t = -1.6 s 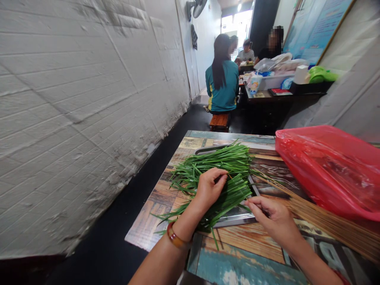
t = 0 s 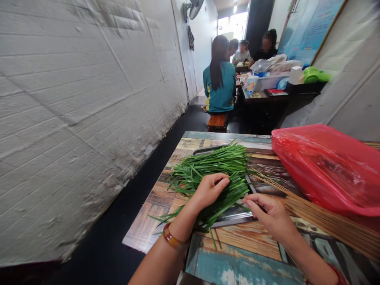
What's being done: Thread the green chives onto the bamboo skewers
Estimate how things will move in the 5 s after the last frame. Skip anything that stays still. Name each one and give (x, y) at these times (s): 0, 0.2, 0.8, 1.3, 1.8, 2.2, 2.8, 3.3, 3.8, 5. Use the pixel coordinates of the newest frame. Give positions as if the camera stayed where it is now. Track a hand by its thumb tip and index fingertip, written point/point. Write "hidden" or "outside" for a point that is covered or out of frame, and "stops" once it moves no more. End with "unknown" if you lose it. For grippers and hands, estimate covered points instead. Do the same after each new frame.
bamboo skewer: (244, 200) (244, 201) (261, 213) (259, 201) (244, 203) (251, 220) (254, 217) (255, 217) (257, 218) (248, 203)
row of green chives: (226, 199) (225, 199) (234, 215) (227, 203) (223, 201) (225, 211) (227, 206) (229, 205) (228, 205) (226, 198)
left hand: (228, 180)/(232, 182) (230, 180)/(229, 189) (244, 197)/(241, 206) (235, 183)/(230, 190) (231, 181)/(228, 189) (231, 187)/(229, 196) (234, 179)/(235, 178) (235, 176)/(236, 177) (231, 178)/(232, 179) (226, 174)/(226, 177)
right hand: (246, 201)/(242, 205) (245, 203)/(240, 206) (252, 191)/(247, 199) (258, 187)/(248, 196) (245, 203)/(245, 213) (244, 222)/(254, 237) (247, 216)/(257, 231) (248, 217)/(257, 230) (251, 217)/(258, 229) (249, 203)/(242, 207)

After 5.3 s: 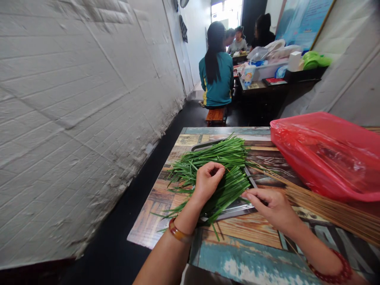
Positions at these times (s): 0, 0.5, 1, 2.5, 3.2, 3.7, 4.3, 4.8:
bamboo skewer: (247, 196) (247, 196) (247, 194) (250, 208) (248, 207) (245, 206) (244, 197) (244, 197)
row of green chives: (226, 192) (226, 192) (226, 193) (226, 200) (223, 199) (222, 199) (222, 195) (223, 195)
left hand: (224, 169)/(225, 171) (223, 171)/(225, 173) (226, 174)/(232, 175) (224, 180)/(229, 180) (217, 174)/(221, 170) (219, 172)/(218, 173) (221, 177)/(223, 172) (217, 171)/(217, 174)
right hand: (248, 196)/(241, 199) (247, 196)/(242, 200) (248, 194)/(242, 199) (247, 210)/(253, 226) (245, 207)/(250, 221) (244, 205)/(250, 220) (245, 196)/(243, 205) (245, 196)/(242, 203)

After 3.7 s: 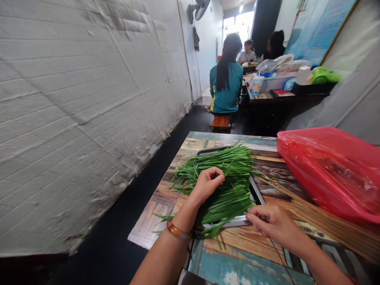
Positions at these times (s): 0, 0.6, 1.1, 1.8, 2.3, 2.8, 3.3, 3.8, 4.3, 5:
bamboo skewer: (249, 215) (248, 206) stops
right hand: (249, 214)/(253, 231) (250, 205)/(247, 214) (250, 205)/(246, 212) (251, 206)/(247, 213) (251, 206)/(246, 212) (251, 207)/(245, 212) (251, 206)/(245, 212) (251, 207)/(245, 213) (251, 207)/(245, 212) (250, 207)/(247, 215)

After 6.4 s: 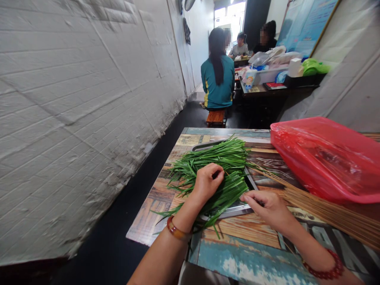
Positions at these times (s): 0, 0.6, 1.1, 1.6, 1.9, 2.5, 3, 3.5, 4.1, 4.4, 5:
bamboo skewer: (245, 197) (244, 196) (244, 195) (243, 197) (247, 207) (249, 188) (256, 179) (264, 175) (259, 180) (263, 180) (274, 181)
row of green chives: (224, 195) (225, 195) (224, 194) (223, 194) (224, 198) (223, 186) (230, 179) (234, 174) (235, 172) (234, 181) (240, 244)
left hand: (222, 173)/(225, 176) (224, 174)/(226, 176) (226, 175)/(229, 176) (227, 174)/(223, 184) (230, 179)/(224, 189) (203, 156)/(207, 159) (226, 174)/(223, 157) (225, 184)/(227, 167) (235, 174)/(229, 149) (261, 180)/(259, 173) (243, 205)/(252, 193)
right hand: (246, 198)/(242, 205) (246, 197)/(243, 206) (245, 195)/(245, 206) (244, 197)/(242, 207) (242, 205)/(248, 218) (252, 191)/(249, 196) (261, 183)/(255, 183) (265, 176)/(258, 177) (264, 181)/(257, 184) (267, 182)/(260, 184) (287, 194)/(267, 187)

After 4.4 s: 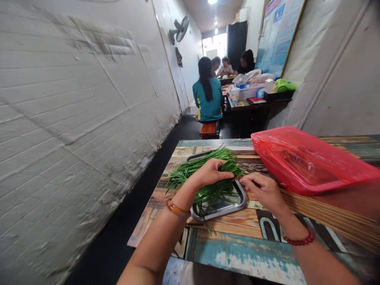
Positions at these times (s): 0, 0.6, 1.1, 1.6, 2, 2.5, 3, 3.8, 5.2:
bamboo skewer: (242, 180) (237, 175) (226, 188) (226, 179) (221, 180) (229, 206) (242, 220) (243, 218) (241, 213)
row of green chives: (220, 182) (218, 220) (203, 237) (200, 219) (203, 224) (201, 210) (212, 203) (219, 205) (216, 203)
left hand: (237, 178)/(238, 174) (213, 188)/(224, 184) (200, 221)/(214, 198) (197, 226)/(208, 212) (205, 213)/(218, 197) (197, 218)/(203, 212) (206, 176)/(208, 175) (217, 179)/(218, 179) (214, 170)/(215, 169)
right hand: (245, 180)/(241, 183) (243, 181)/(235, 179) (231, 193)/(225, 191) (228, 184)/(224, 183) (221, 183)/(219, 184) (227, 209)/(227, 208) (234, 209)/(234, 211) (239, 212)/(241, 219) (237, 208)/(239, 216)

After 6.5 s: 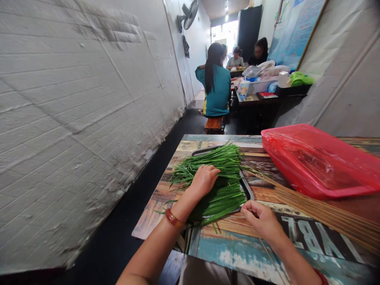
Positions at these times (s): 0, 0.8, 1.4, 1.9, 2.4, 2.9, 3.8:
bamboo skewer: (247, 216) (247, 213) (245, 204) (245, 208) (245, 208) (246, 202) (242, 197)
left hand: (217, 176)/(220, 173) (223, 172)/(222, 176) (219, 171)/(221, 173) (216, 168)/(220, 164) (224, 175)/(226, 177) (221, 174)/(220, 173) (222, 174)/(224, 175)
right hand: (242, 210)/(242, 215) (244, 207)/(244, 213) (243, 200)/(242, 205) (244, 210)/(246, 216) (245, 210)/(246, 217) (246, 202)/(245, 208) (245, 200)/(241, 200)

